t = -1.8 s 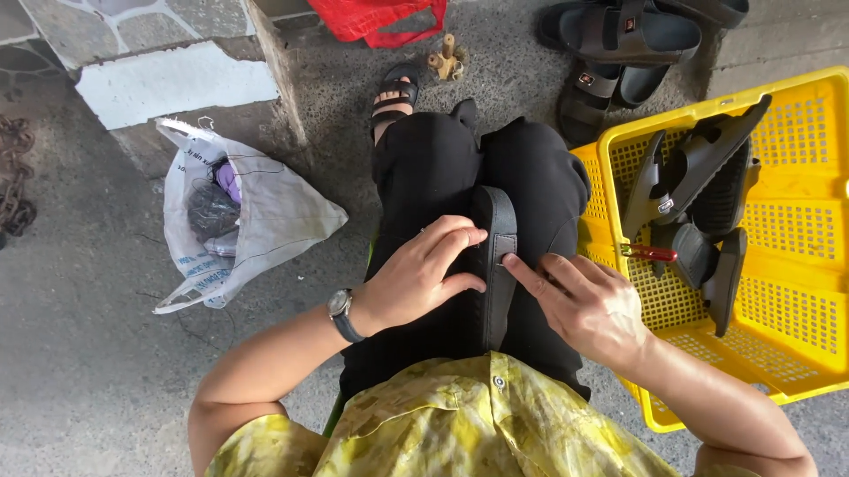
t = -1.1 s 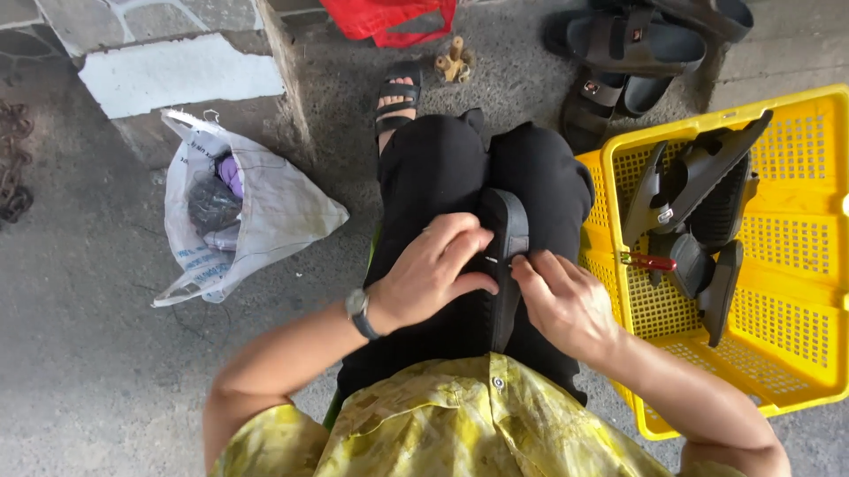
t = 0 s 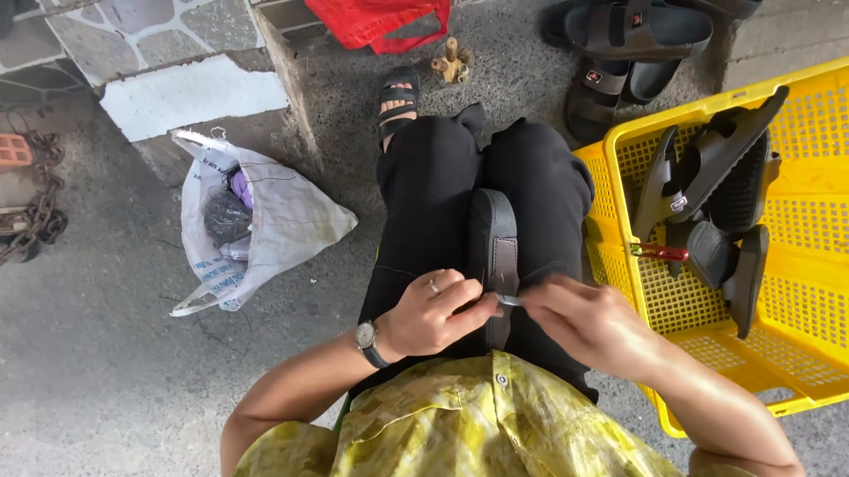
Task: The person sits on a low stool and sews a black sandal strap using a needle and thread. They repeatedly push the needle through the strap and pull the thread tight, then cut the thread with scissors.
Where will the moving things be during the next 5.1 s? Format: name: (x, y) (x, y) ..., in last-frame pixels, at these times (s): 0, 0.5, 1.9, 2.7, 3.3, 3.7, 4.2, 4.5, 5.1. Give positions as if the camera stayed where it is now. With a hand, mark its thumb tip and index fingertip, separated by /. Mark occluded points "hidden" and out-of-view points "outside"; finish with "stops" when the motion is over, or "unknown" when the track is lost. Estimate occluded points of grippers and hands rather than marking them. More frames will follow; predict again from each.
wooden-handled sewing awl: (525, 303) (570, 315) (541, 270) (516, 267) (548, 271) (532, 300) (548, 284) (541, 316) (549, 267)
thin black thread: (411, 273) (511, 197) hidden hidden hidden (394, 265) (521, 230) (502, 229) (460, 226)
left hand: (497, 300)/(502, 297) (475, 279)/(475, 293) (483, 287)/(475, 238) (480, 310)/(474, 304) (487, 287)/(479, 262) (496, 290)/(511, 284) (495, 302)/(467, 259) (469, 268)/(488, 285) (433, 184)/(436, 158)
right hand: (552, 310)/(539, 297) (541, 301)/(526, 290) (542, 274)/(508, 259) (521, 279)/(516, 266) (546, 285)/(512, 263) (553, 303)/(520, 290) (557, 284)/(555, 245) (535, 296)/(525, 288) (544, 276)/(519, 250)

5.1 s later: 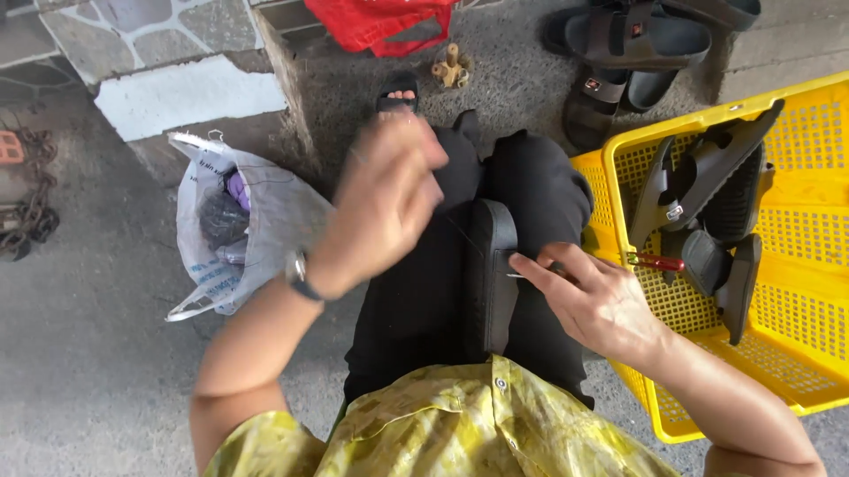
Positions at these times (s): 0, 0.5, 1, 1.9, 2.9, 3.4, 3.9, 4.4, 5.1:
wooden-handled sewing awl: (549, 273) (541, 270) (541, 272) (541, 273) (505, 267) (517, 265) (560, 280) (529, 285) (604, 289)
thin black thread: (462, 231) hidden hidden hidden hidden hidden hidden (414, 261) (405, 261)
left hand: (435, 188)/(439, 163) (486, 290)/(475, 245) (485, 288)/(478, 245) (488, 289)/(478, 246) (485, 295)/(459, 271) (473, 297)/(467, 298) (488, 270)/(484, 256) (505, 294)/(504, 295) (503, 301)/(490, 280)
right hand: (544, 281)/(519, 255) (542, 278)/(505, 259) (541, 277)/(506, 260) (539, 278)/(505, 260) (515, 277)/(506, 266) (522, 277)/(509, 258) (568, 288)/(522, 253) (552, 298)/(529, 283) (606, 294)/(583, 271)

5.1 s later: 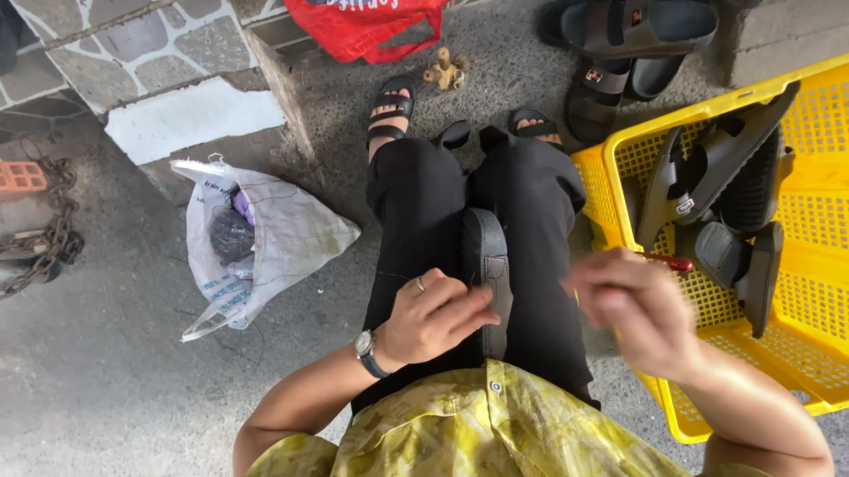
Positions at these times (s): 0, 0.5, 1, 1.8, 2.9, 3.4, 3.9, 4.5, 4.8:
black sandal with stitched sole: (490, 281) (489, 283) (483, 295) (481, 292) (478, 294) (487, 289) stops
wooden-handled sewing awl: (597, 298) (528, 319) (518, 289) (537, 263) (499, 270) (529, 264) (522, 271) (518, 272) (605, 271)
thin black thread: (398, 274) (422, 249) (448, 222) hidden hidden hidden hidden hidden hidden
left hand: (499, 309)/(485, 289) (448, 277)/(477, 293) (416, 135)/(424, 177) (485, 295)/(475, 250) (481, 296)/(461, 267) (475, 289)/(468, 265) (488, 283)/(497, 283) (496, 285)/(487, 283) (494, 293)/(478, 265)
right hand: (600, 303)/(576, 281) (525, 298)/(514, 292) (523, 285)/(503, 274) (540, 268)/(498, 257) (511, 273)/(493, 265) (525, 275)/(503, 266) (541, 284)/(517, 272) (535, 284)/(520, 270) (603, 264)/(581, 238)

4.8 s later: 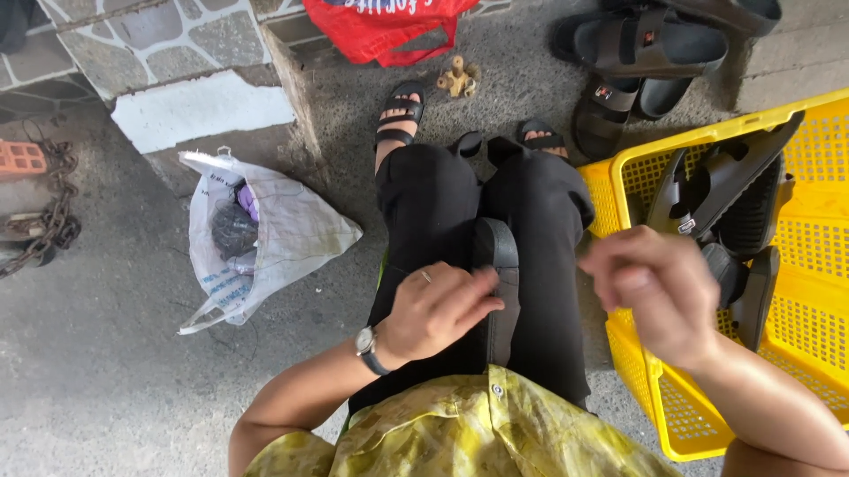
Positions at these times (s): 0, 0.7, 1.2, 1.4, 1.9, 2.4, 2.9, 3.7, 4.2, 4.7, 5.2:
wooden-handled sewing awl: (617, 285) (545, 329) (549, 272) (551, 282) (538, 292) (513, 284) (631, 294) (535, 293) (505, 290) (534, 308) (572, 286)
left hand: (504, 301)/(489, 272) (485, 212)/(503, 240) (434, 200)/(442, 176) (484, 290)/(480, 245) (494, 294)/(484, 256) (466, 297)/(480, 299) (494, 301)/(495, 266) (511, 286)/(512, 274) (445, 282)/(442, 273) (476, 322)/(481, 328) (480, 282)/(463, 293)
right hand: (615, 278)/(595, 251) (538, 288)/(513, 285) (546, 284)/(520, 261) (546, 287)/(511, 273) (536, 293)/(507, 279) (520, 294)/(511, 280) (627, 306)/(581, 269) (526, 301)/(519, 288) (491, 313)/(510, 280) (507, 300)/(498, 283) (551, 290)/(538, 292)

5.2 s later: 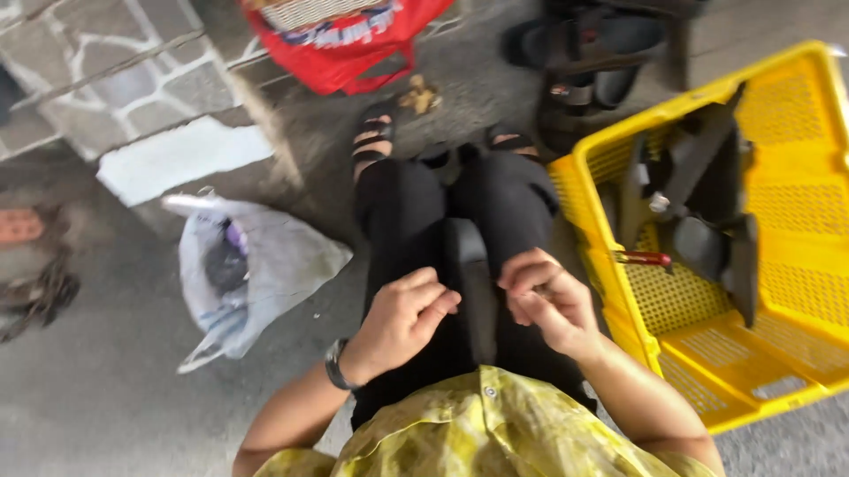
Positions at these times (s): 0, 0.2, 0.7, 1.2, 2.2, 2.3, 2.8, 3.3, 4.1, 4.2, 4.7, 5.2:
wooden-handled sewing awl: (539, 288) (516, 305) (516, 271) (601, 258) hidden hidden (519, 269) (514, 287) (539, 263) (540, 262) (523, 271) (517, 262)
thin black thread: hidden (423, 262) (434, 276) (432, 251) (449, 265) (451, 268) (434, 262) (417, 256) (490, 261) (489, 261) (436, 264) (434, 263)
left hand: (453, 297)/(440, 309) (350, 261)/(391, 270) (462, 284)/(423, 262) (400, 247)/(385, 203) (441, 271)/(434, 265) (449, 280)/(438, 274) (427, 293)/(445, 284) (378, 233)/(380, 214) (466, 292)/(444, 244) (462, 293)/(440, 253) (429, 285)/(431, 271) (450, 288)/(417, 267)
right hand: (520, 294)/(509, 297) (500, 302)/(490, 304) (503, 270)/(492, 273) (583, 252)/(583, 243) (617, 248)/(624, 243) (626, 237)/(628, 229) (495, 267)/(492, 238) (479, 287)/(478, 260) (517, 256)/(510, 255) (519, 255)/(511, 254) (502, 269)/(495, 269) (494, 255)/(489, 257)

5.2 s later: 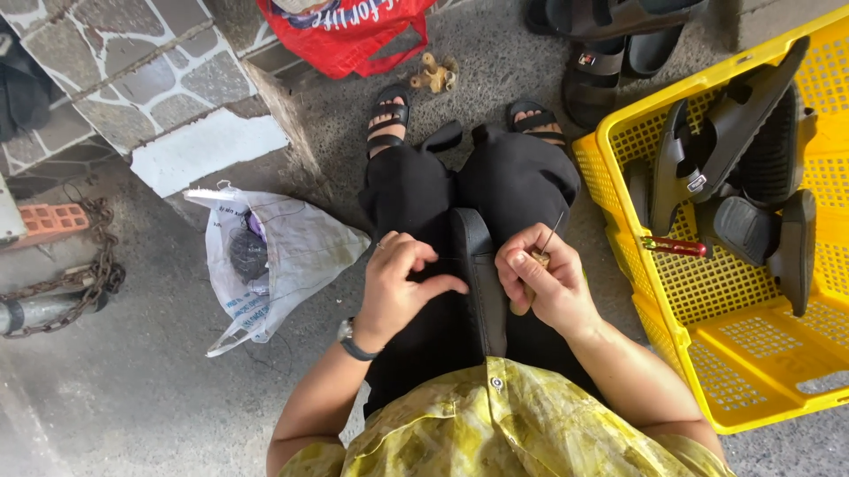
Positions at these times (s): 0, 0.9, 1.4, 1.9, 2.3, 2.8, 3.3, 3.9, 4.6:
red thread snips: (677, 246) (661, 237) (658, 235) (516, 273) (490, 273) (530, 253) (430, 321) (504, 241) (663, 228)
thin black thread: (448, 260) hidden hidden (474, 255) (469, 259) (426, 262) (445, 268) (366, 221) hidden
left hand: (465, 286)/(430, 264) (473, 261)/(474, 259) (465, 254)/(463, 253) (465, 253)/(470, 253) (467, 254)/(472, 258) (403, 222)/(354, 186) (434, 285)/(436, 280) (338, 256)/(358, 240) (375, 240)/(364, 225)
right hand: (513, 253)/(507, 255) (669, 248)/(688, 247) (663, 238)/(653, 219) (499, 269)/(502, 231) (484, 262)/(489, 235) (525, 251)/(530, 219) (467, 269)/(470, 251) (535, 220)/(537, 182) (664, 231)/(662, 216)

